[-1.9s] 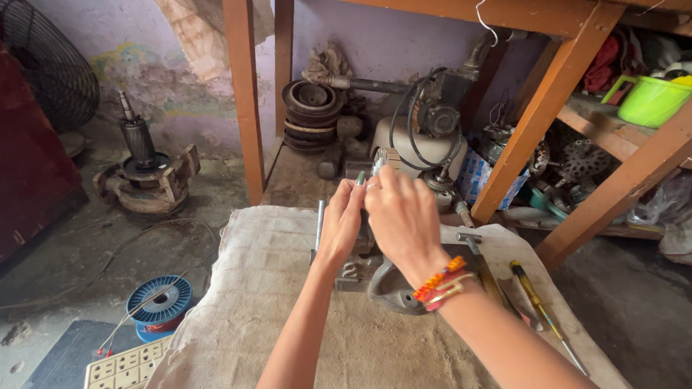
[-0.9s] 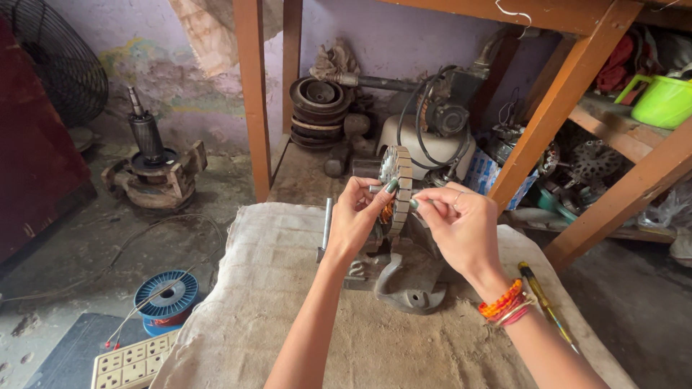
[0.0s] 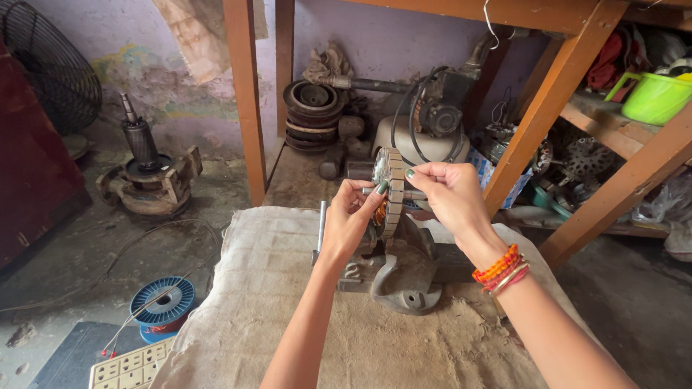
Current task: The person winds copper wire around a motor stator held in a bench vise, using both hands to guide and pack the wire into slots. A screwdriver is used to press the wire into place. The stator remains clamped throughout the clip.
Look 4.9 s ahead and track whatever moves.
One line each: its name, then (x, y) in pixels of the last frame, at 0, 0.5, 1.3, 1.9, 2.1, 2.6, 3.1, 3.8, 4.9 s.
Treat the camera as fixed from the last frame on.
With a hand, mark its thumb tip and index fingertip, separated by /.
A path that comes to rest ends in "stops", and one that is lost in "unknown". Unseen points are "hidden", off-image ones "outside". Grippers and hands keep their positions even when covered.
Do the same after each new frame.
yellow-handled screwdriver: hidden hidden (537, 311) (565, 217) (593, 187) (498, 221) (468, 241) (450, 239) (472, 248)
left hand: (383, 191)/(373, 191) (382, 192)/(374, 190) (369, 193)/(363, 191) stops
right hand: (412, 174)/(406, 175) (451, 196)/(438, 204) (530, 305)/(531, 299) (570, 255)/(574, 253) (529, 200)/(514, 198) (428, 206)/(420, 199) (417, 217)/(416, 202) (407, 215)/(411, 197) (418, 223)/(417, 209)

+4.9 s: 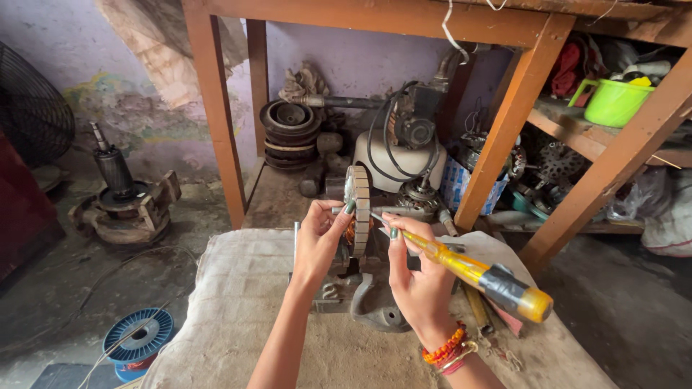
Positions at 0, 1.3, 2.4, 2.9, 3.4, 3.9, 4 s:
yellow-handled screwdriver: (450, 259) (458, 249) (463, 320) hidden hidden hidden hidden
right hand: (396, 237)/(394, 223) (396, 228)/(394, 215) (388, 190)/(396, 209) (383, 222)/(377, 210) (379, 213)/(376, 212) stops

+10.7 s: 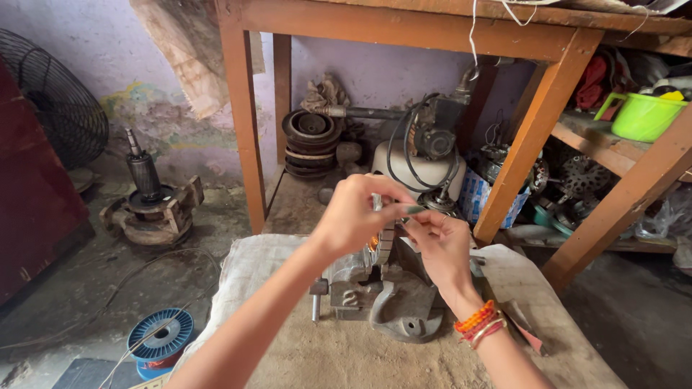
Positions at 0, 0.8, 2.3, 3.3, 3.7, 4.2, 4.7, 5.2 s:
thin copper wire: (398, 219) (369, 225) (419, 213) (372, 221) (373, 217) (372, 224) stops
left hand: (401, 213)/(405, 204) (347, 223)/(351, 216) (422, 209)/(428, 207) (344, 217)/(351, 208) (345, 211)/(349, 199) (338, 223)/(343, 214) (346, 236)/(349, 230) (343, 231)/(351, 224)
right hand: (405, 223)/(402, 220) (414, 217)/(398, 225) (413, 219)/(455, 192) (405, 223)/(403, 217) (416, 201)/(413, 192) (401, 220)/(399, 214) (412, 235)/(404, 228) (429, 229)/(418, 220)

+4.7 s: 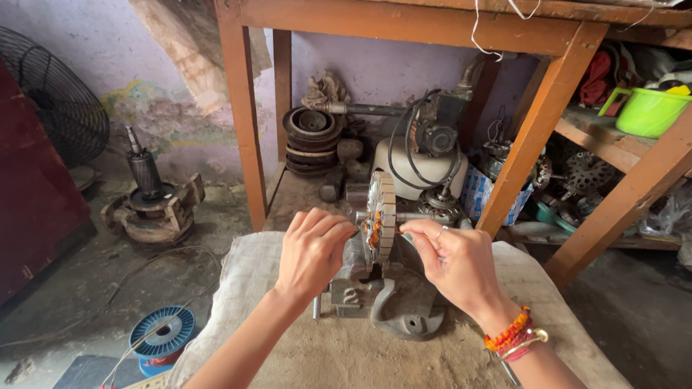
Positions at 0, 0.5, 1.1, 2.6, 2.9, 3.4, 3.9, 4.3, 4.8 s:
thin copper wire: (374, 227) (376, 225) (436, 218) (373, 220) (375, 220) (377, 224) (378, 223) (380, 223) (442, 217)
left hand: (347, 234)/(350, 228) (344, 229)/(352, 222) (408, 225)/(410, 196) (354, 215)/(363, 209) (349, 218)/(357, 213) (361, 226)/(364, 220) (359, 225)/(365, 220) (364, 210)/(371, 181) (411, 211)/(415, 215)
right hand: (414, 232)/(405, 225) (430, 226)/(420, 217) (483, 222)/(474, 211) (401, 254)/(402, 216) (410, 235)/(399, 221) (429, 235)/(421, 226) (442, 242)/(437, 239) (463, 245)/(456, 239) (481, 217)/(474, 214)

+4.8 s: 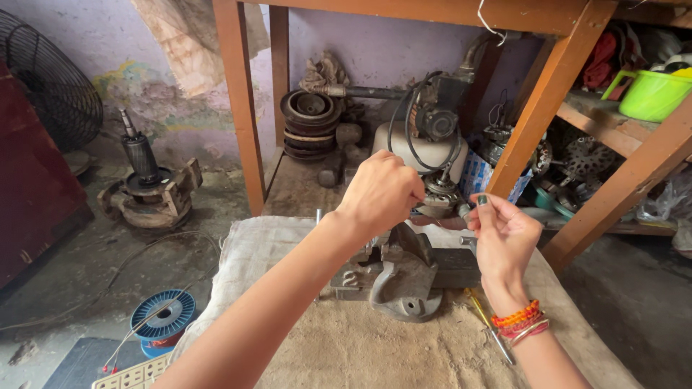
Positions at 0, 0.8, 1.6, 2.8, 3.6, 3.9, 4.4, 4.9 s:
thin copper wire: (441, 202) (436, 192) (389, 192) (371, 194) (377, 204) (376, 202) (376, 205) (432, 193)
left hand: (410, 195)/(414, 200) (419, 183)/(426, 176) (383, 187)/(391, 174) (352, 190)/(355, 191) (354, 211)/(366, 202) (352, 197)/(358, 191) (357, 214)/(366, 196) (407, 208)/(413, 182)
right hand: (481, 201)/(473, 199) (451, 202)/(416, 188) (401, 207)/(400, 194) (398, 197)/(399, 189) (417, 211)/(405, 204) (416, 201)/(404, 195) (432, 211)/(425, 207) (462, 191)/(452, 188)

